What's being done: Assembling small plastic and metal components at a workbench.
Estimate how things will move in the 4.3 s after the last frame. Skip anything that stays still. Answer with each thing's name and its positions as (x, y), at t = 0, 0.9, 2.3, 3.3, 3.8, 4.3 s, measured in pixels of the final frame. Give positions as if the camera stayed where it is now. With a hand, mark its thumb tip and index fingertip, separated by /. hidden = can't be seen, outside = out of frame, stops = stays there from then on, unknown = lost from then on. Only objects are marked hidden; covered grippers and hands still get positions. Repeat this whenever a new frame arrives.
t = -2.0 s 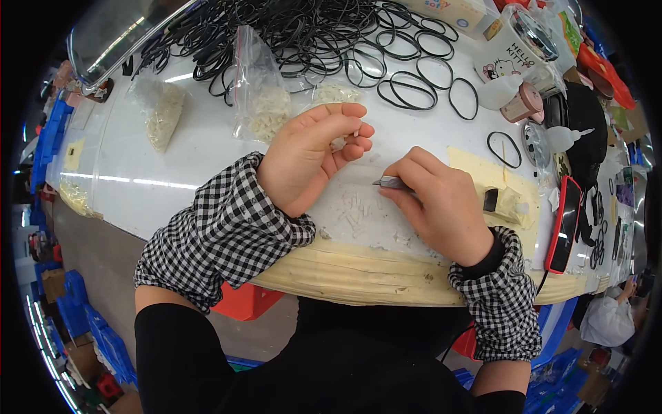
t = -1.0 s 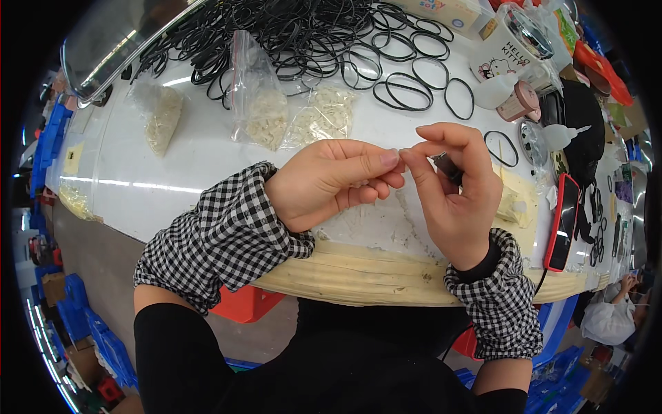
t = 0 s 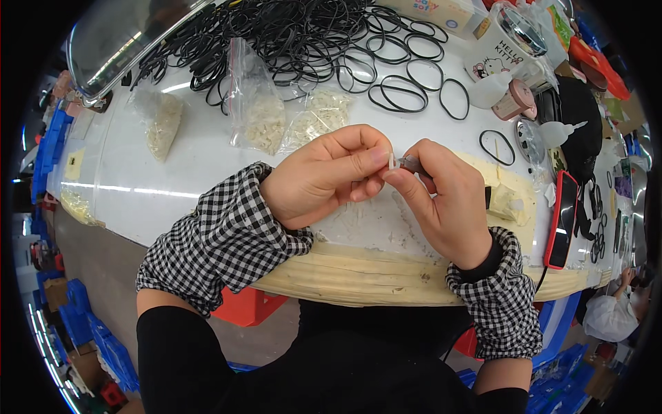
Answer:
small grey metal blade tool: (412, 165) (380, 168) (420, 161) (402, 163) (402, 166) (409, 163)
handful of small white plastic pieces: (345, 168) (323, 142) hidden hidden hidden hidden
tiny white plastic piece: hidden hidden (391, 152) (384, 162) (384, 162) (378, 138)
left hand: (379, 149)/(384, 163) (314, 108)/(327, 122) (375, 143)/(381, 155) (373, 142)/(382, 162) (373, 144)/(384, 163) (367, 130)/(371, 154)
right hand: (386, 177)/(416, 173) (382, 174)/(383, 164) (398, 160)/(407, 150) (378, 175)/(409, 174) stops

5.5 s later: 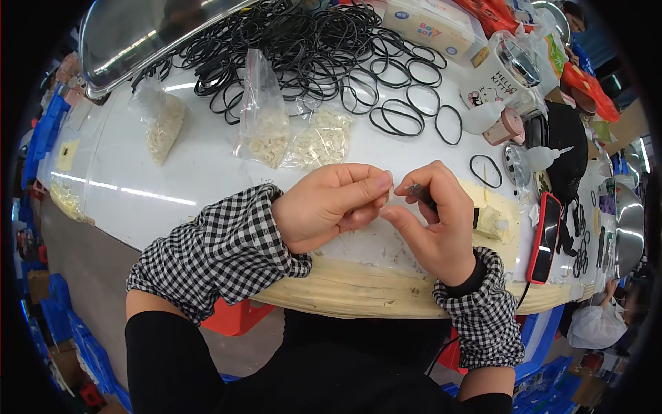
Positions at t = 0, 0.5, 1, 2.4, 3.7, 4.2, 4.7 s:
small grey metal blade tool: (421, 194) (406, 198) (405, 197) (374, 220) (425, 197) (410, 213) (408, 193)
handful of small white plastic pieces: hidden hidden hidden (332, 159) (358, 205) hidden hidden
tiny white plastic piece: (391, 194) (390, 195) (391, 195) (356, 142) hidden hidden hidden
left hand: (382, 174)/(385, 199) (381, 175)/(386, 201) (384, 175)/(389, 202) (349, 123)/(357, 136) (385, 175)/(390, 194) (381, 171)/(388, 189) (379, 175)/(385, 192)
right hand: (384, 205)/(406, 194) (379, 207)/(406, 203) (381, 206)/(406, 206) (385, 220)/(378, 207) (392, 201)/(406, 181) (397, 202)/(399, 173) (383, 203)/(410, 199)

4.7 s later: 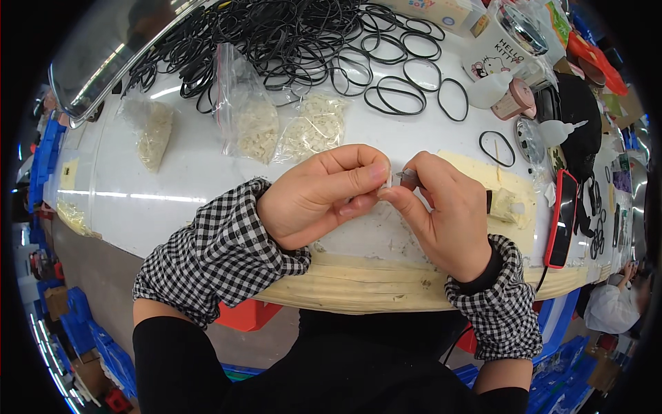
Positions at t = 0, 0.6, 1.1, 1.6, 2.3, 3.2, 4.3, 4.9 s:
small grey metal blade tool: (410, 179) (408, 185) (408, 185) (408, 186) (426, 171) (428, 183) (407, 178) (408, 179)
left hand: (374, 163)/(383, 180) (376, 167)/(383, 182) (377, 168)/(382, 181) (377, 166)/(381, 182) (361, 145)/(361, 156) (377, 163)/(391, 179) (373, 158)/(387, 173) (373, 159)/(387, 174)
right hand: (382, 192)/(413, 185) (382, 197)/(417, 198) (382, 197)/(417, 196) (383, 198)/(417, 200) (408, 178)/(419, 170) (403, 184)/(409, 171) (385, 188)/(413, 184) (385, 188)/(414, 184)

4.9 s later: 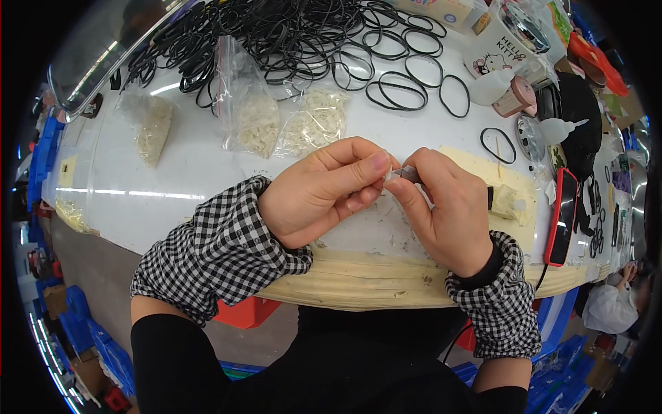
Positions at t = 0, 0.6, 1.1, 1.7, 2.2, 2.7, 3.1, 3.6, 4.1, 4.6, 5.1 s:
small grey metal blade tool: (409, 174) (409, 174) (409, 174) (408, 177) (408, 166) (428, 164) (434, 170) (411, 167) (417, 165) (384, 164) (422, 163)
handful of small white plastic pieces: hidden hidden hidden hidden (330, 158) (342, 174) (353, 189) (343, 175) (334, 162) (325, 150) (351, 190)
tiny white plastic piece: (389, 174) (390, 175) (391, 175) (390, 176) (350, 132) hidden hidden hidden hidden hidden hidden
tiny white plastic piece: hidden hidden hidden hidden hidden (393, 152) (392, 164) (390, 165) (383, 155) hidden hidden
left hand: (373, 153)/(387, 169) (373, 154)/(387, 170) (375, 155)/(389, 170) (375, 156)/(389, 170) (343, 120)/(357, 127) (366, 143)/(384, 156) (376, 152)/(388, 173) (375, 152)/(383, 169) (367, 140)/(373, 158) (329, 111)/(345, 127) (371, 150)/(386, 168)
right hand: (385, 183)/(414, 180) (386, 185)/(415, 181) (386, 185)/(414, 182) (385, 188)/(416, 185) (400, 174)/(407, 165) (405, 164)/(405, 153) (390, 172)/(410, 162) (384, 182)/(415, 178) (393, 177)/(418, 178) (385, 171)/(391, 161) (400, 157)/(404, 147)

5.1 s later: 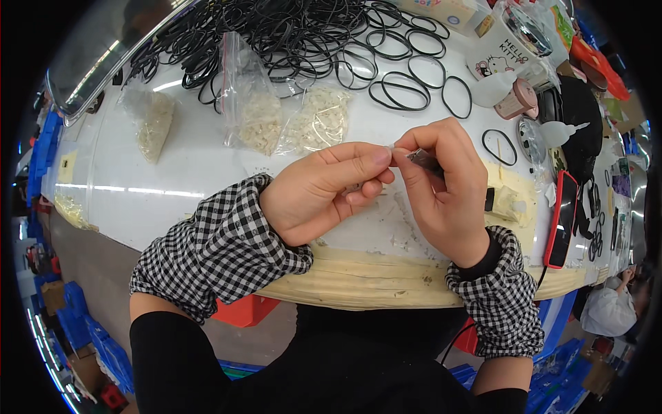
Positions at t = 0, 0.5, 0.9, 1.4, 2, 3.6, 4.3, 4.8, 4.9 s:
small grey metal blade tool: (425, 162) (425, 167) (409, 159) (409, 162) (418, 152) (408, 157) (404, 167) (389, 176) (383, 178)
handful of small white plastic pieces: (354, 188) hidden hidden hidden (332, 151) hidden hidden (326, 142) (325, 142)
tiny white plastic piece: (392, 151) (385, 149) (387, 156) (390, 159) (360, 123) hidden hidden hidden hidden
left hand: (375, 149)/(389, 167) (370, 138)/(382, 150) (372, 140)/(382, 159) (375, 146)/(385, 162) (344, 118)/(355, 130) (371, 138)/(384, 158) (378, 145)/(391, 170) (333, 107)/(344, 114) (334, 108)/(345, 115)
right hand: (403, 156)/(407, 146) (403, 163)/(402, 150) (383, 171)/(414, 165) (384, 173)/(417, 176) (394, 164)/(409, 153) (382, 174)/(403, 159) (380, 180)/(407, 178) (381, 187)/(392, 174) (376, 189)/(386, 176)

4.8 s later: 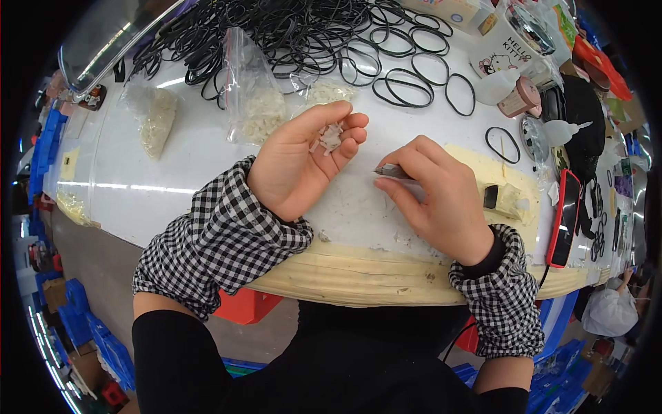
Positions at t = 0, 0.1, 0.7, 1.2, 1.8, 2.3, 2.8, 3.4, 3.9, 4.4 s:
small grey metal blade tool: (393, 172) (387, 174) (399, 160) (418, 149) (412, 163) (412, 168) (427, 152) (410, 168) (436, 165) (436, 166)
handful of small white plastic pieces: (330, 138) (330, 138) (332, 145) hidden hidden hidden (355, 169) (343, 155) hidden hidden
tiny white plastic piece: hidden hidden hidden hidden (393, 158) (393, 163) (382, 146) hidden hidden hidden
left hand: (338, 103)/(349, 110) (339, 104)/(350, 111) (350, 110)/(362, 117) (374, 128)/(385, 140) (382, 142)/(392, 161) (382, 143)/(389, 166) (372, 129)/(382, 146) (362, 126)/(377, 130) (381, 146)/(395, 168) (383, 141)/(392, 158)
right hand: (385, 183)/(397, 170) (381, 186)/(391, 172) (387, 178)/(402, 161) (401, 156)/(416, 150) (385, 177)/(416, 175) (385, 183)/(420, 185) (402, 171)/(426, 168) (405, 176)/(413, 168) (406, 168)/(414, 156) (405, 167)/(419, 160)

